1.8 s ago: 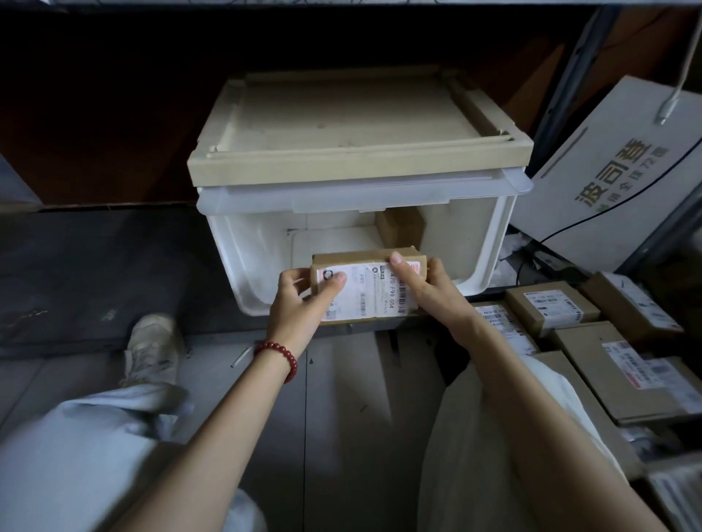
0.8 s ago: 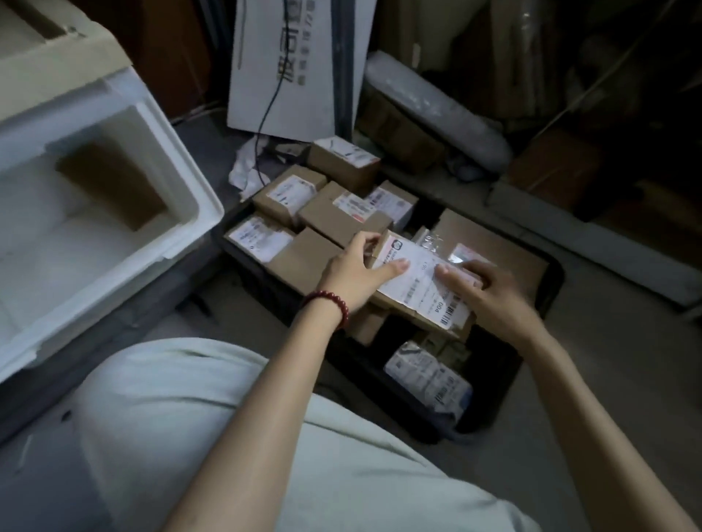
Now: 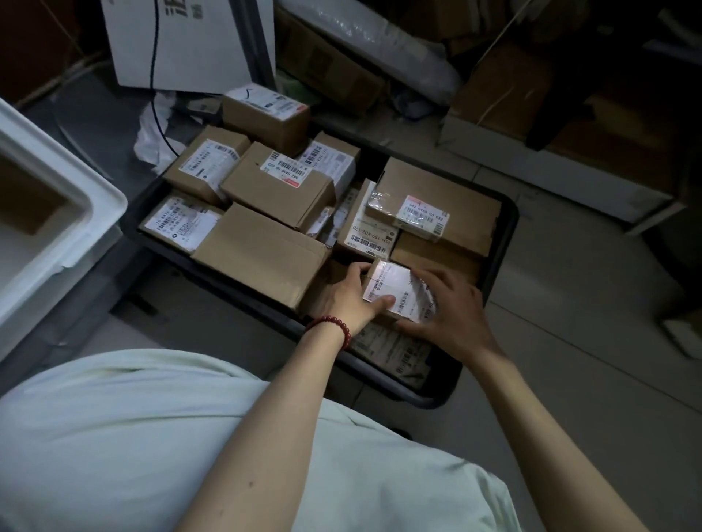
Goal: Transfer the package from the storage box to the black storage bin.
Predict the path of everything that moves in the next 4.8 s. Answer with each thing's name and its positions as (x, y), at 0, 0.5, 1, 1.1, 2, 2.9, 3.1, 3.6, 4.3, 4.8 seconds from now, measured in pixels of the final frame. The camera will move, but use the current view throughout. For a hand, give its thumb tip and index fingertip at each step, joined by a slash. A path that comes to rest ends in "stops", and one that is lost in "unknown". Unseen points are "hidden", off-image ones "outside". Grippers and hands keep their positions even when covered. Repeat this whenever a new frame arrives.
small cardboard box with white shipping label: (401, 294) (398, 296) (394, 326) (394, 326) hidden hidden hidden hidden hidden hidden
cardboard box with scribbled label: (26, 197) (26, 197) (26, 197) (26, 197) (26, 197) (26, 197) outside outside outside outside
left hand: (393, 297)/(370, 267) (387, 293)/(374, 251) (272, 234)/(250, 201) (201, 222)/(177, 192) outside outside outside outside outside outside
right hand: (394, 318)/(413, 264) (390, 311)/(407, 266) (322, 258)/(329, 220) (273, 239)/(280, 196) outside outside outside outside outside outside

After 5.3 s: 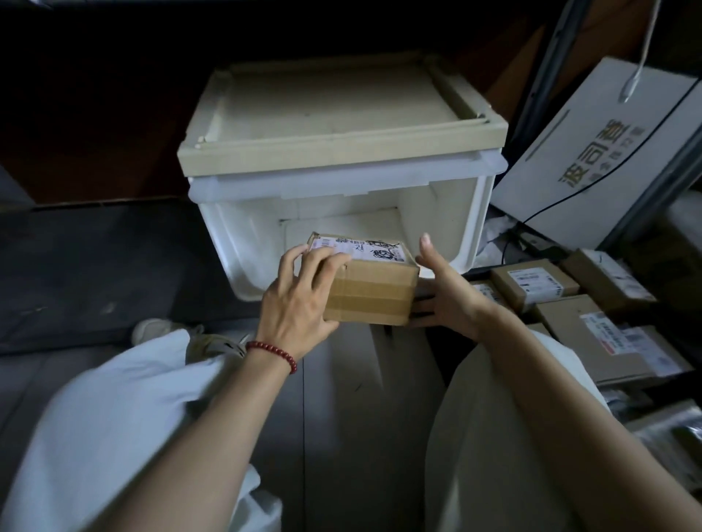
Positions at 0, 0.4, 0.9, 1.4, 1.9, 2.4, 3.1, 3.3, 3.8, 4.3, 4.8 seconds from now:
cardboard box with scribbled label: (364, 280) (369, 267) (370, 263) (364, 276) (368, 281) (361, 270) (357, 272) (355, 274) (365, 274) (427, 263) (646, 273)
left hand: (335, 319)/(341, 255) (362, 252)/(310, 214) (341, 244)/(334, 256) (366, 281)/(323, 238) (340, 249)/(316, 250) (336, 244)/(321, 247) (336, 243)/(310, 250) (324, 230)/(316, 244) (342, 244)/(320, 250) (395, 245)/(376, 237) (615, 237)/(571, 217)
right hand: (414, 239)/(386, 258) (404, 254)/(411, 248) (412, 242)/(392, 256) (400, 262)/(405, 249) (404, 242)/(386, 250) (412, 240)/(396, 257) (417, 238)/(384, 258) (420, 235)/(385, 253) (423, 225)/(380, 266) (444, 234)/(438, 245) (690, 250)/(677, 250)

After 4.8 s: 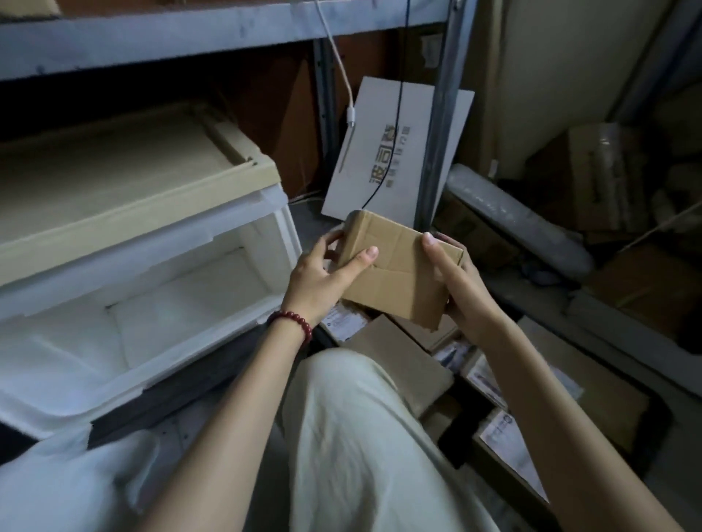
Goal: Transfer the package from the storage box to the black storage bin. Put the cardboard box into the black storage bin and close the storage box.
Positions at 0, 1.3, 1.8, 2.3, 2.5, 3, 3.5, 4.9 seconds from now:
cardboard box with scribbled label: (397, 269) (554, 504) (528, 508) (492, 473) stops
larger taped cardboard box with two labels: hidden hidden hidden hidden hidden outside outside (118, 303)
left hand: (373, 245)/(349, 232) (525, 457)/(491, 408) (516, 454)/(505, 405) (465, 388)/(453, 354) (394, 339)/(383, 315) outside outside (101, 389)/outside
right hand: (424, 238)/(430, 233) (568, 466)/(590, 492) (540, 468)/(553, 464) (510, 423)/(522, 393) (457, 342)/(468, 314) (33, 22)/outside outside (180, 377)/(244, 258)

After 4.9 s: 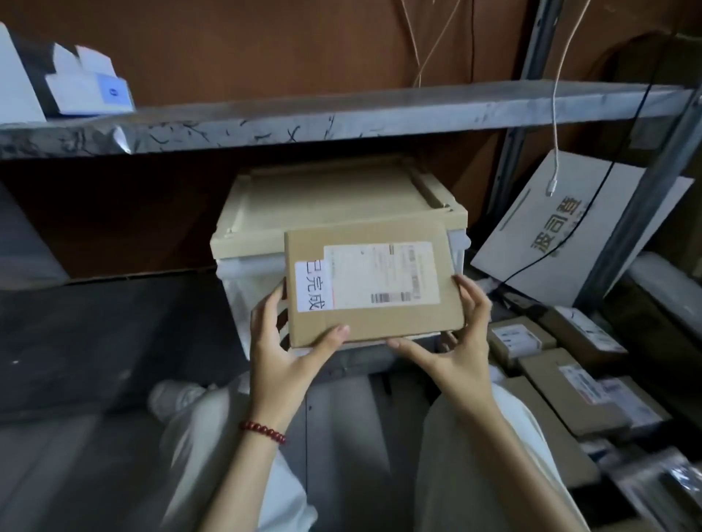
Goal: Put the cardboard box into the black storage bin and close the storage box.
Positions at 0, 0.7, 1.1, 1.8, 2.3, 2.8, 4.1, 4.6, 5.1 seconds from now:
larger taped cardboard box with two labels: (373, 281) (338, 342) (325, 344) (334, 361) (336, 366) (352, 358) outside outside outside
left hand: (350, 330)/(298, 279) (320, 366)/(273, 336) (301, 369)/(267, 350) (301, 377)/(279, 365) (280, 371)/(282, 365) (330, 370)/(290, 343) outside outside (473, 328)/(455, 286)
right hand: (388, 344)/(448, 277) (382, 386)/(404, 331) (387, 347)/(388, 339) (407, 335)/(386, 348) (427, 327)/(394, 359) (398, 347)/(405, 327) outside outside (547, 329)/(565, 297)

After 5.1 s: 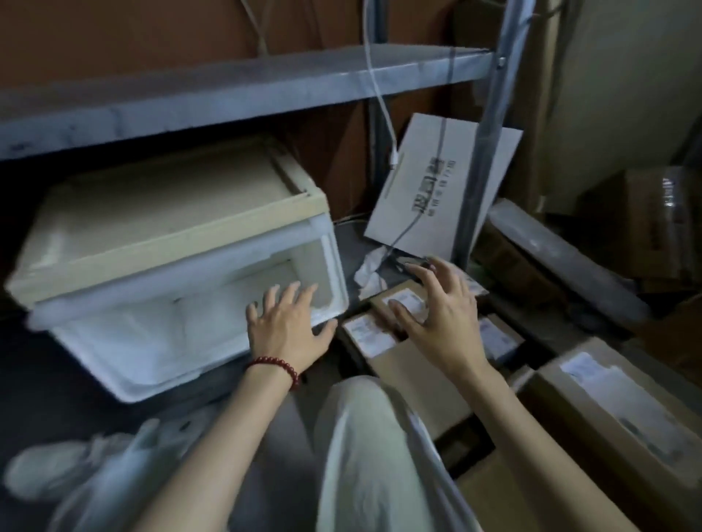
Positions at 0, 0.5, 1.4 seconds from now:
translucent storage box flap: (192, 274) (192, 274) (204, 282)
left hand: (336, 314)/(315, 276) (178, 300)/(153, 255) (184, 314)/(158, 294)
right hand: (394, 303)/(407, 267) (233, 283)/(227, 234) (257, 290)/(257, 260)

